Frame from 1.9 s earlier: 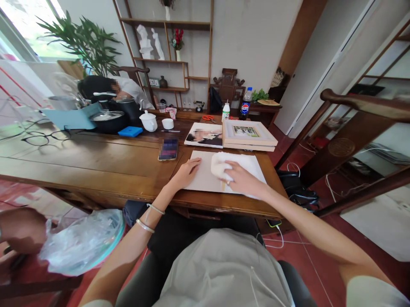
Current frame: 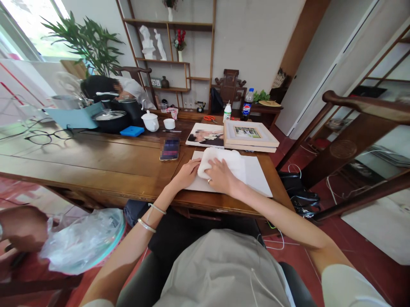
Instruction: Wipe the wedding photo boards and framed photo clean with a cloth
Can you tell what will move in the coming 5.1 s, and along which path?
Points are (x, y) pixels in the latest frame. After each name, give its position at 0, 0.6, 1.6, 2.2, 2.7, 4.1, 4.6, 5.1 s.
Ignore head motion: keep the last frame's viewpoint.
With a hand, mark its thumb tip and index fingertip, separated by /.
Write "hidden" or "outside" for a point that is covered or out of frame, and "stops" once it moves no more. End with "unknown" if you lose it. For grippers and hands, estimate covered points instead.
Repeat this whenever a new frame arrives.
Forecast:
white cloth: (221, 164) (220, 160) (258, 183) (254, 168) (251, 167) (232, 182) (227, 173) (222, 166)
right hand: (209, 179)/(206, 175) (213, 165)/(208, 163) (268, 202)/(261, 205) (246, 178)/(245, 178) (243, 177)/(242, 177) (232, 206)/(223, 203) (220, 191)/(214, 189) (207, 177)/(204, 173)

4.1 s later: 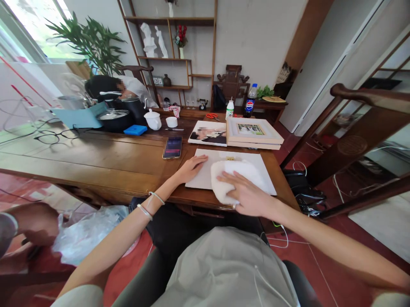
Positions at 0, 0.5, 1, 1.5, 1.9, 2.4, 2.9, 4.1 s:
white cloth: (236, 180) (230, 170) (225, 164) (228, 173) (212, 152) (252, 157) (252, 156) (261, 185)
right hand: (235, 203)/(226, 201) (224, 188)/(217, 187) (210, 175)/(207, 171) (218, 183)/(214, 180) (203, 151)/(200, 151) (248, 160)/(247, 160) (247, 166)/(243, 164) (270, 208)/(261, 211)

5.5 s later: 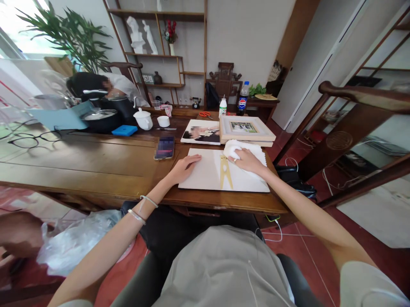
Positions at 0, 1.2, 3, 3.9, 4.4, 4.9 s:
white cloth: (243, 153) (229, 159) (212, 150) (250, 155) (256, 186) (245, 152)
right hand: (229, 157)/(232, 158) (224, 173)/(217, 172) (206, 153)/(202, 151) (253, 165)/(244, 163) (271, 206)/(260, 212) (239, 162)/(239, 161)

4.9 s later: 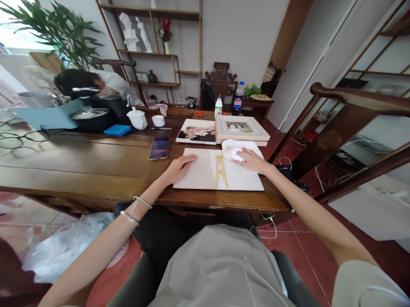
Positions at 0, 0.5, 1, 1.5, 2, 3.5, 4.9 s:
white cloth: (240, 152) (248, 174) (244, 166) (239, 157) (231, 179) (215, 177) (201, 152)
right hand: (234, 161)/(234, 160) (246, 189)/(245, 191) (238, 180)/(236, 182) (228, 163)/(229, 165) (227, 202)/(218, 201) (202, 197)/(198, 190) (193, 150)/(189, 149)

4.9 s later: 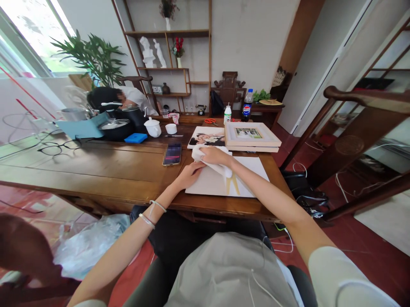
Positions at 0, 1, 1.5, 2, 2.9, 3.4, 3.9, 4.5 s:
white cloth: (211, 158) (268, 163) (257, 175) (254, 171) (252, 164) (253, 190) (241, 166) (232, 164)
right hand: (204, 156)/(200, 155) (275, 176)/(272, 177) (260, 192)/(254, 195) (246, 181)/(246, 181) (245, 174)/(246, 175) (257, 212)/(250, 215) (234, 177)/(228, 176) (229, 176)/(221, 175)

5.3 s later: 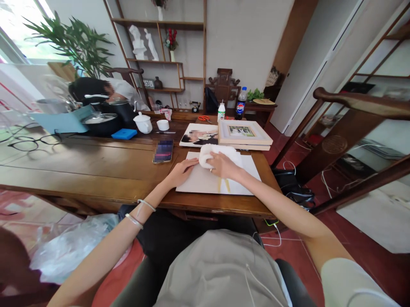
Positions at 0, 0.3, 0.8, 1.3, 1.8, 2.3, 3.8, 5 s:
white cloth: (220, 159) (216, 170) (214, 169) (221, 173) (204, 155) (238, 158) (252, 186) (241, 157)
right hand: (211, 168)/(206, 166) (203, 182)/(198, 180) (199, 181)/(196, 178) (215, 184)/(209, 182) (195, 156)/(191, 155) (240, 168)/(234, 167) (259, 204)/(251, 208) (231, 162)/(234, 165)

